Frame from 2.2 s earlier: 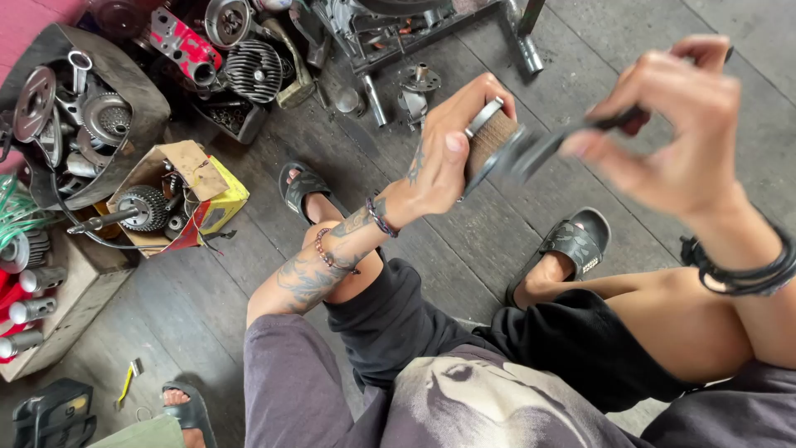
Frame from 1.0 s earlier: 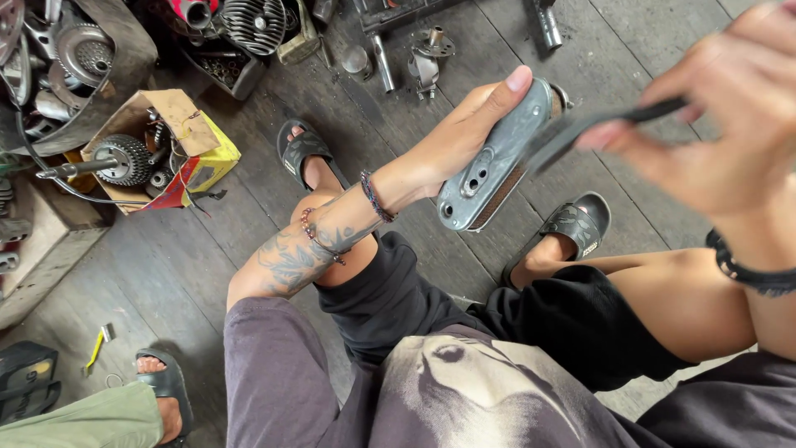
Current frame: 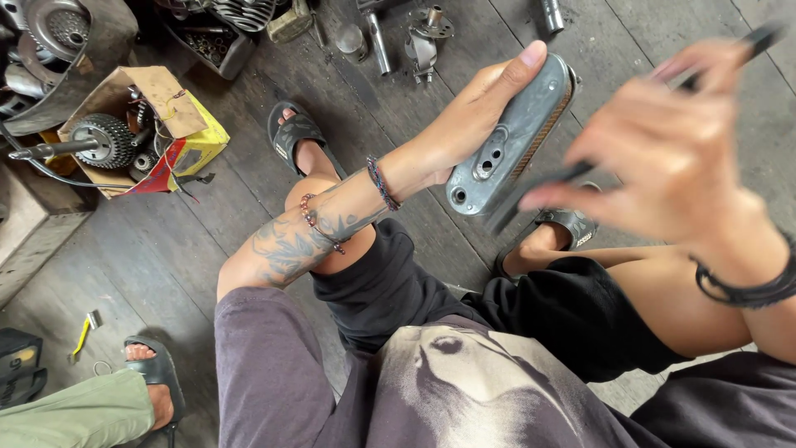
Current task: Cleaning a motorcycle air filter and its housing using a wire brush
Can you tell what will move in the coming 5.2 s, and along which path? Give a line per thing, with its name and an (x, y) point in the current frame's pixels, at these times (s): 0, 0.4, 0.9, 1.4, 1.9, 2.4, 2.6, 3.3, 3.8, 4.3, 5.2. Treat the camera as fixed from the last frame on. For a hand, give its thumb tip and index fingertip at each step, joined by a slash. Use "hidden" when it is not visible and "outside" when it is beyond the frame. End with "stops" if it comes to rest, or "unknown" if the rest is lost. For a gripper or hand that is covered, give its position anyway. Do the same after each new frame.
oval metal air filter: (514, 137) (518, 136) (522, 145) (513, 143) (510, 155) (523, 137) (529, 109) (531, 110) (472, 71) (503, 89) (499, 104)
black wire brush: (585, 167) (582, 185) (626, 133) (640, 129) (684, 104) (723, 79) (708, 85) (651, 148) (609, 170) (611, 117) (532, 145)
left hand: (537, 47)/(546, 103) (543, 53)/(550, 104) (554, 65)/(558, 115) (544, 57)/(536, 119) (551, 78)/(547, 118) (537, 73)/(556, 104) (537, 130)/(549, 69) (560, 161)/(546, 80) (462, 31)/(481, 2) (492, 21)/outside (505, 17)/(563, 19)
right hand: (513, 196)/(584, 167) (510, 199)/(585, 172) (549, 171)/(624, 138) (590, 151)/(659, 137) (628, 124)/(690, 124) (676, 79)/(730, 113) (715, 111)/(688, 105) (641, 152)/(611, 157) (598, 177)/(610, 182) (609, 118)/(594, 107) (555, 150)/(547, 150)

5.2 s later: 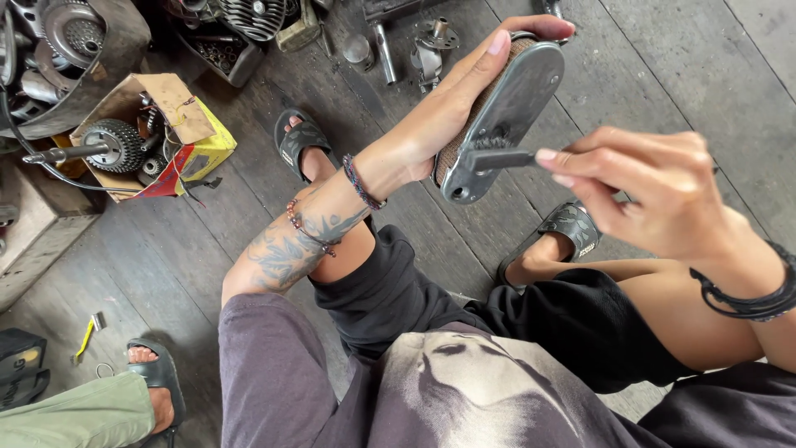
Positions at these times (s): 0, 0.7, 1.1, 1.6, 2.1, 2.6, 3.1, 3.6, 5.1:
oval metal air filter: (502, 118) (503, 119) (507, 127) (514, 140) (515, 146) (507, 137) (508, 137) (505, 136) (510, 125)
black wire brush: (535, 158) (556, 142) (596, 103) (682, 84) (570, 145) (587, 112) (555, 145) (566, 133) (580, 177)
left hand: (508, 34)/(566, 36) (506, 35)/(566, 34) (520, 48)/(570, 48) (531, 67)/(577, 73) (537, 70)/(581, 70) (529, 62)/(548, 109) (526, 74)/(547, 111) (520, 68)/(530, 112) (500, 54)/(567, 54)
right hand: (558, 162)/(550, 162) (583, 142)/(573, 148) (614, 92)/(603, 107) (524, 151)/(564, 157) (559, 136)/(587, 143) (576, 110)/(607, 109) (546, 139)/(588, 153) (552, 127)/(598, 138) (545, 177)/(586, 179)

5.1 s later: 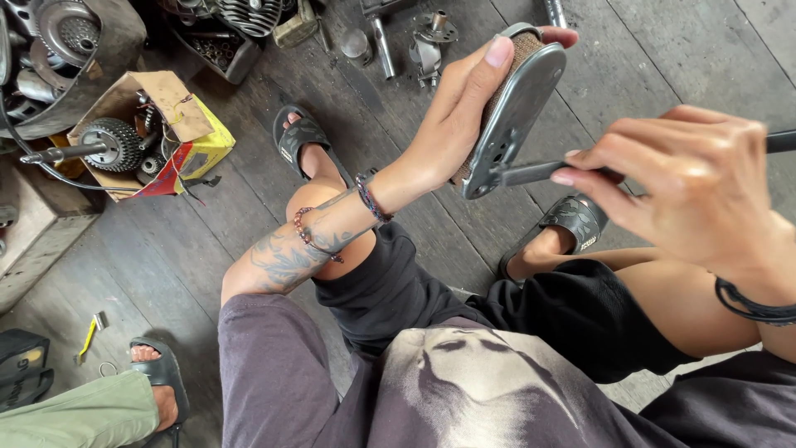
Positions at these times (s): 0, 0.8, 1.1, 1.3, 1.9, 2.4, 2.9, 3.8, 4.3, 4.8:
oval metal air filter: (514, 115) (515, 115) (514, 110) (516, 113) (515, 139) (516, 131) (460, 84) (493, 49) (458, 48) (482, 81)
black wire brush: (585, 168) (569, 168) (572, 160) (569, 166) (566, 146) (568, 142) (601, 78) (621, 97) (708, 103) (720, 80)
left hand: (503, 41)/(571, 41) (505, 36)/(576, 46) (502, 31)/(579, 40) (509, 39)/(579, 47) (531, 55)/(560, 116) (522, 56)/(574, 98) (395, 4)/(493, 24) (543, 148)/(552, 27) (506, 139)/(512, 26) (532, 163)/(525, 56)
right hand: (549, 168)/(591, 170) (550, 172)/(590, 171) (556, 160)/(602, 165) (552, 170)/(592, 171) (538, 133)/(590, 150) (546, 136)/(587, 145) (612, 90)/(603, 89) (579, 117)/(551, 88) (746, 107)/(706, 102) outside/(755, 83)

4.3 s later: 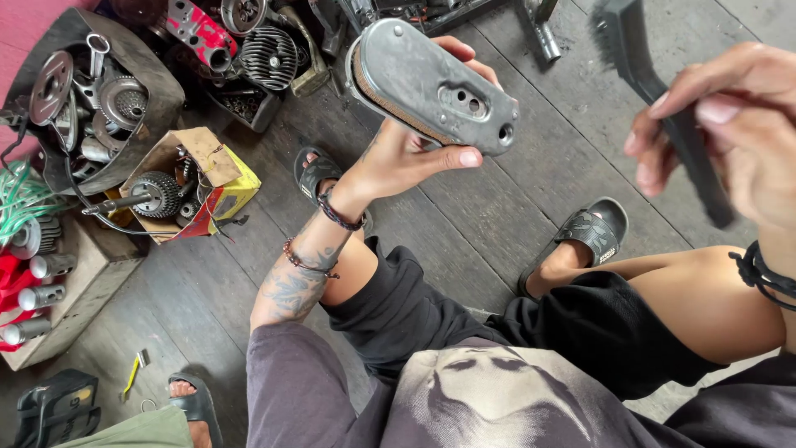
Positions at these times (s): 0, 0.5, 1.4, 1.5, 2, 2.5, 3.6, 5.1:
oval metal air filter: (429, 87) (452, 111) (465, 124) (468, 125) (454, 123) (459, 123) (489, 88) (524, 120)
black wire brush: (665, 109) (670, 89) (641, 147) (632, 168) (641, 148) (631, 179) (664, 90) (635, 140)
left hand: (479, 158)/(474, 64) (504, 176)/(485, 87) (518, 187)/(491, 96) (513, 188)/(493, 102) (510, 184)/(480, 93) (512, 182)/(482, 96) (455, 110)/(534, 127) (467, 131)/(525, 143)
right hand: (699, 110)/(664, 109) (757, 97)/(705, 89) (656, 136)/(627, 141) (633, 150)/(604, 168) (651, 138)/(616, 152) (625, 167)/(600, 175) (733, 63)/(693, 67) (621, 135)/(615, 133)

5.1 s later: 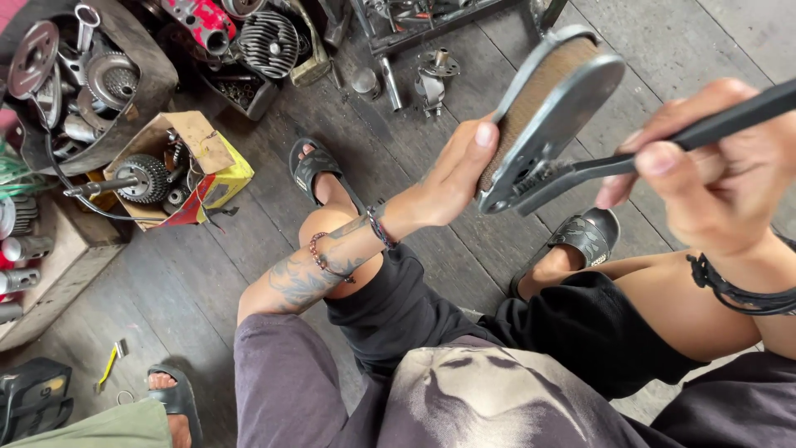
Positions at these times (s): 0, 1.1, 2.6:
oval metal air filter: (547, 122) (539, 110) (509, 152)
black wire brush: (659, 149) (687, 113) (665, 186)
left hand: (491, 130)/(544, 145) (491, 113)/(542, 169) (472, 141)/(530, 136)
right hand: (646, 143)/(638, 141) (715, 98)/(707, 88) (665, 194)/(656, 192)

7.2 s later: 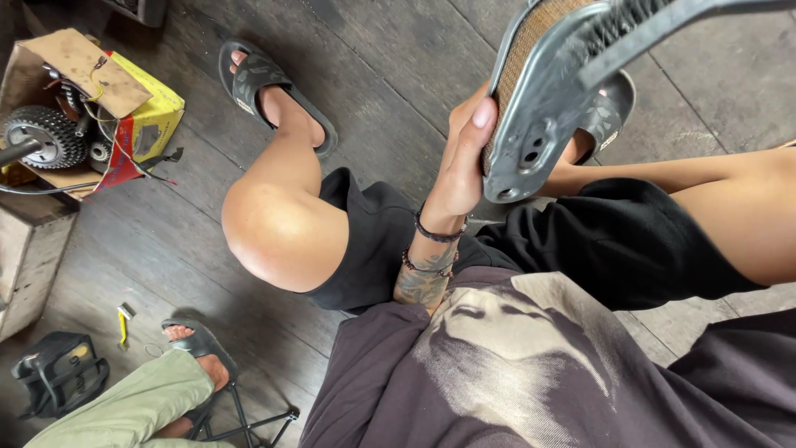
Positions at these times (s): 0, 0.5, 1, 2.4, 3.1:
oval metal air filter: (547, 93) (556, 97) (524, 128) (495, 206) (495, 198)
black wire brush: hidden hidden (636, 100) (600, 173) (610, 91)
left hand: (487, 102)/(538, 89) (493, 105)/(545, 75) (486, 122)/outside (469, 155)/(503, 136) (472, 146)/(505, 129)

